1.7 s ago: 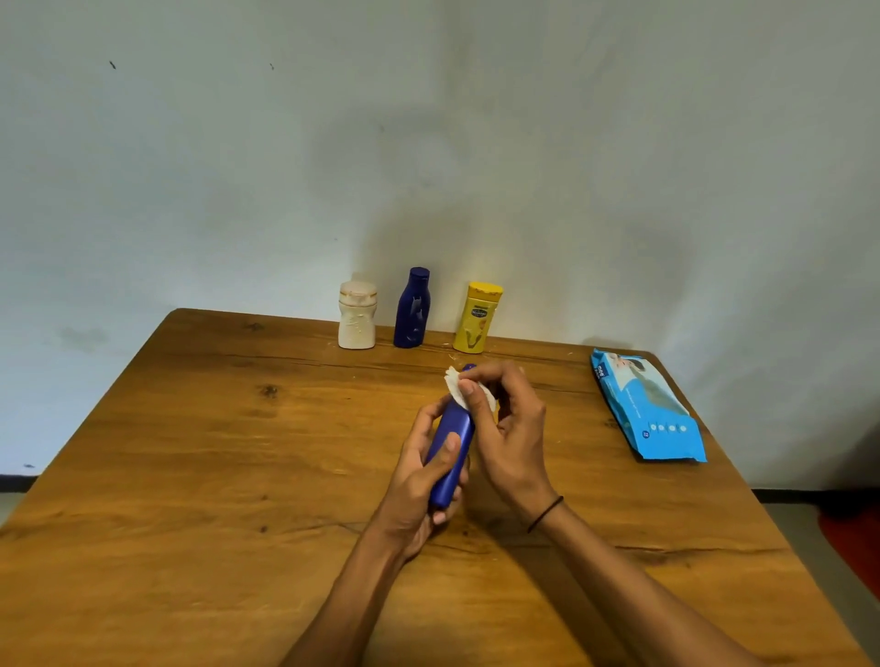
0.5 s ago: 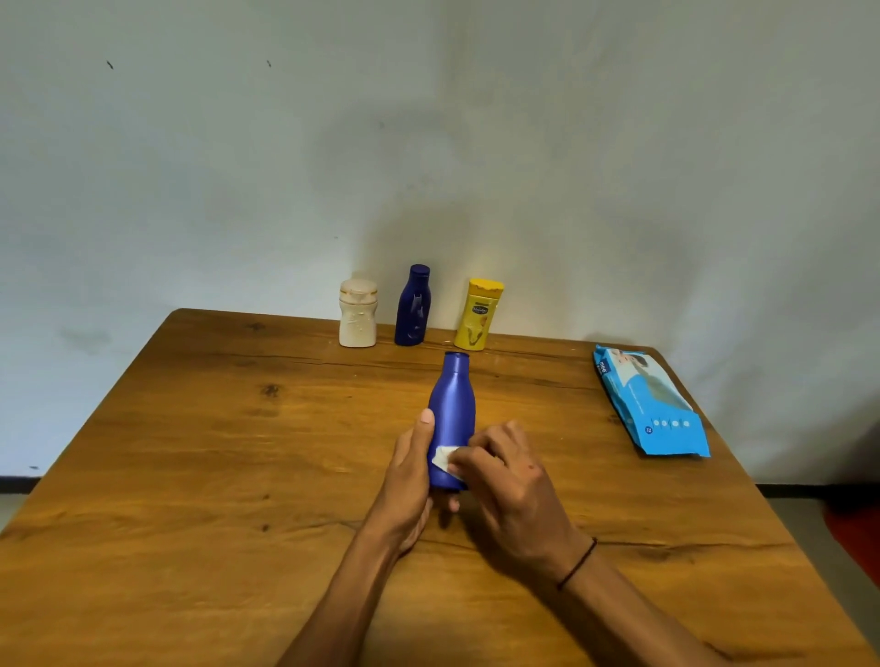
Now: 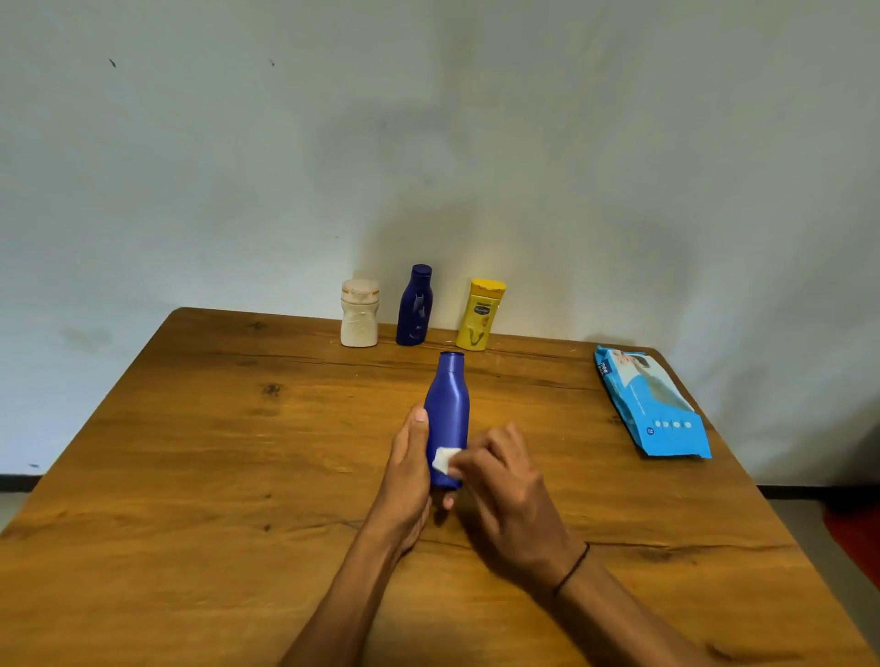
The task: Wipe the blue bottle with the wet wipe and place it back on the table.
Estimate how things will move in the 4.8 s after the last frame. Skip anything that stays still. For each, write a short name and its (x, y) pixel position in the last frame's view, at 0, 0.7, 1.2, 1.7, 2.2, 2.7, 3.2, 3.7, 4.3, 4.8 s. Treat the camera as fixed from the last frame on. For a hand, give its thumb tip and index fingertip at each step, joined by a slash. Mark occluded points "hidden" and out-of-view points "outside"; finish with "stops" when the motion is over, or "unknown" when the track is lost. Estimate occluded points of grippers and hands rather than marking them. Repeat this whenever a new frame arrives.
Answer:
plain blue bottle: (448, 419) (436, 434) (456, 440) (442, 422) (452, 434) (450, 436) (434, 426) (444, 428) (432, 422) (429, 419)
white wet wipe: (447, 461) (444, 430) (460, 418) (438, 472) (457, 387) (445, 398) (453, 426) (449, 399) (446, 442) (458, 437)
left hand: (427, 410)/(435, 405) (436, 408)/(473, 404) (443, 410)/(466, 421) (418, 404)/(441, 429) (432, 405)/(456, 409) (442, 412)/(452, 397) (415, 404)/(437, 397) (440, 407)/(465, 414) (416, 398)/(450, 393) (404, 396)/(445, 386)
right hand: (458, 470)/(456, 464) (452, 430)/(450, 430) (468, 422)/(470, 421) (441, 485)/(442, 476) (468, 388)/(466, 389) (455, 415)/(456, 400) (457, 418)/(458, 426) (456, 401)/(456, 407) (450, 453)/(451, 449) (456, 422)/(450, 429)

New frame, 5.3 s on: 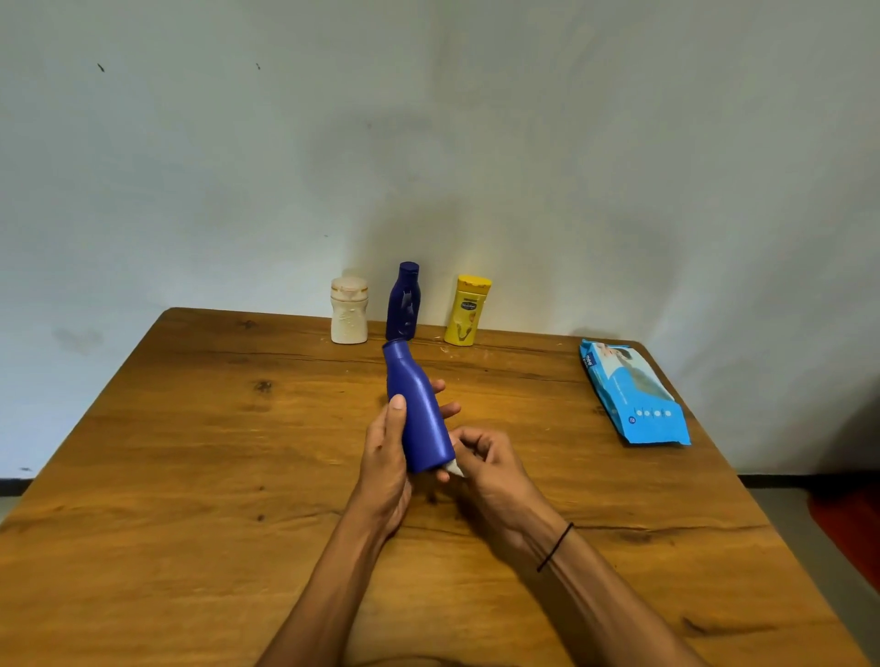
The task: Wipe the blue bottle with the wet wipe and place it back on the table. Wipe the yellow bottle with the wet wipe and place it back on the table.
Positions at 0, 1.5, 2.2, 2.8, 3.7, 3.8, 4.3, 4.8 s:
plain blue bottle: (418, 408) (489, 361) (534, 305) (521, 315) stops
white wet wipe: (455, 468) (532, 417) (529, 368) stops
yellow lotion bottle: (466, 311) (466, 311) (466, 311) (466, 311) (466, 311) (466, 311) (466, 314) (459, 349)
left hand: (401, 391)/(422, 376) (487, 355)/(486, 339) (528, 312)/(531, 281) (514, 322)/(518, 288) (534, 323)/(526, 283) (534, 319)/(530, 277) (477, 292)/(492, 279) (468, 303)/(470, 293)
right hand: (434, 442)/(425, 448) (535, 391)/(521, 396) (534, 362)/(541, 353) (528, 364)/(534, 356) stops

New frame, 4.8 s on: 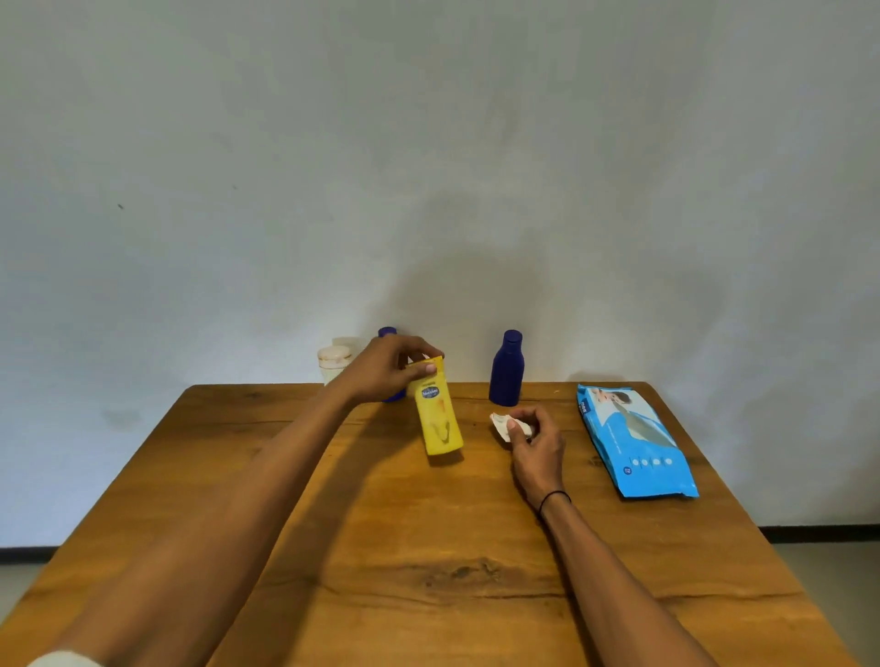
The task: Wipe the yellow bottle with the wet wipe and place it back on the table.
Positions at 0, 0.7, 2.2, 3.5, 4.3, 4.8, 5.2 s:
white wet wipe: (507, 426) (415, 418) (394, 532) (394, 551) (406, 561) (405, 559) (410, 519)
yellow lotion bottle: (436, 407) (407, 494) (398, 546) (428, 600) (418, 592) (422, 581) (437, 527)
left hand: (433, 364)/(438, 353) (397, 409)/(414, 409) (379, 452)/(403, 449) (402, 487)/(420, 497) (390, 497)/(408, 496) (390, 505)/(407, 490) (393, 543)/(393, 510)
right hand: (512, 423)/(513, 412) (431, 410)/(425, 400) (419, 523)/(403, 514) (408, 564)/(396, 534) (428, 578)/(410, 548) (412, 583)/(411, 548) (408, 558)/(408, 521)

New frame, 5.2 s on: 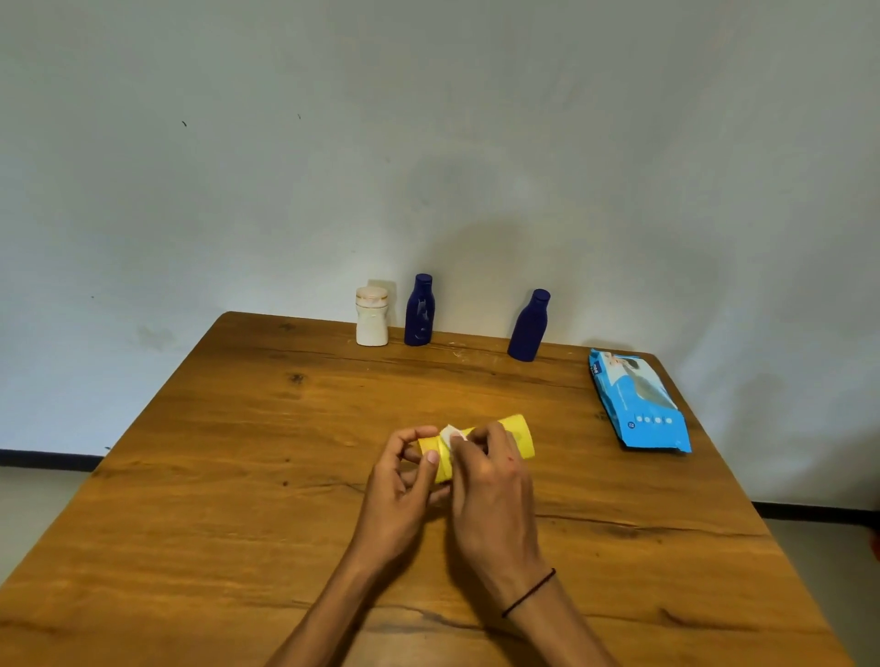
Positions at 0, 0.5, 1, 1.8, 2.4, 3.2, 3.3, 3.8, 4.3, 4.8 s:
white wet wipe: (451, 436) (445, 435) (440, 440) (485, 439) (444, 442) (498, 416) (478, 418) (470, 426) (508, 416) (499, 442)
yellow lotion bottle: (477, 443) (474, 438) (478, 443) (469, 458) (479, 452) (455, 449) (456, 446) (456, 444) (453, 449) (439, 447)
left hand: (436, 453)/(436, 428) (435, 462)/(434, 435) (433, 462)/(435, 432) (431, 465)/(429, 438) (438, 465)/(438, 430) (410, 457)/(404, 428) (415, 455)/(408, 428) (413, 455)/(407, 428) (406, 464)/(404, 438) (391, 457)/(406, 434)
right hand: (448, 467)/(449, 437) (452, 461)/(449, 440) (449, 463)/(443, 442) (513, 421)/(505, 400) (450, 451)/(445, 433) (502, 442)/(508, 419) (481, 446)/(485, 421) (477, 457)/(478, 422) (514, 434)/(515, 414) (499, 450)/(493, 434)

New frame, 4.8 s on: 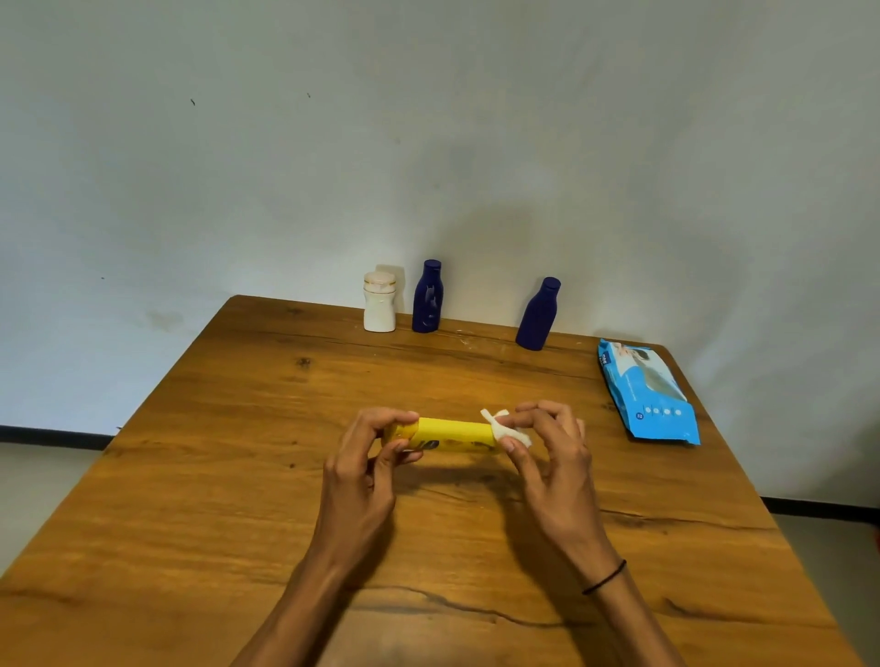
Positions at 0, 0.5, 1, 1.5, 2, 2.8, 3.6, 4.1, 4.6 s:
white wet wipe: (506, 429) (500, 437) (477, 434) (477, 441) (440, 449) (416, 433) (412, 396) (397, 424) (412, 382)
yellow lotion bottle: (445, 433) (448, 427) (429, 420) (430, 411) (397, 414) (399, 420) (418, 433) (417, 438) (420, 441)
left hand: (397, 442)/(412, 419) (414, 405)/(397, 378) (422, 404)/(420, 388) (369, 385)/(412, 375) (361, 389)/(410, 401) (370, 396)/(410, 403) (391, 401)/(420, 400) (394, 405)/(433, 413) (390, 397)/(420, 382)
right hand: (506, 437)/(500, 421) (495, 439)/(493, 435) (472, 433)/(466, 434) (459, 440)/(454, 437) (446, 441)/(431, 441) (435, 452)/(422, 433) (425, 417)/(424, 388) (414, 456)/(405, 415) (420, 408)/(421, 371)

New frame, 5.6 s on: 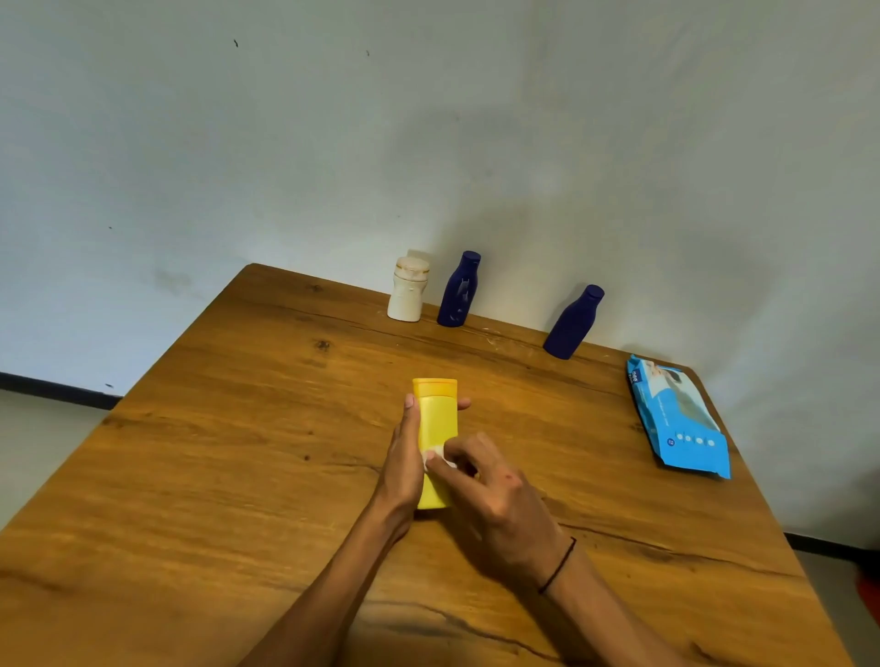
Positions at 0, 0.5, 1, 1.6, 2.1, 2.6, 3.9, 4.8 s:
white wet wipe: (432, 458) (441, 389) (433, 437) (444, 457) (448, 395) (439, 480) (424, 405) (425, 403)
yellow lotion bottle: (436, 441) (442, 446) (438, 442) (437, 441) (442, 439) (419, 429) (434, 438) (439, 444)
left hand: (411, 391)/(464, 403) (422, 395)/(459, 402) (410, 397)/(457, 414) (408, 388)/(454, 404) (428, 391)/(452, 406) (395, 390)/(426, 410) (417, 393)/(457, 398) (420, 399)/(452, 403)
right hand: (436, 484)/(431, 447) (444, 422)/(450, 383) (438, 479)/(439, 430) (460, 467)/(448, 448) (468, 402)/(456, 394) (469, 481)/(443, 470) (446, 413)/(436, 404) (438, 424)/(435, 399)

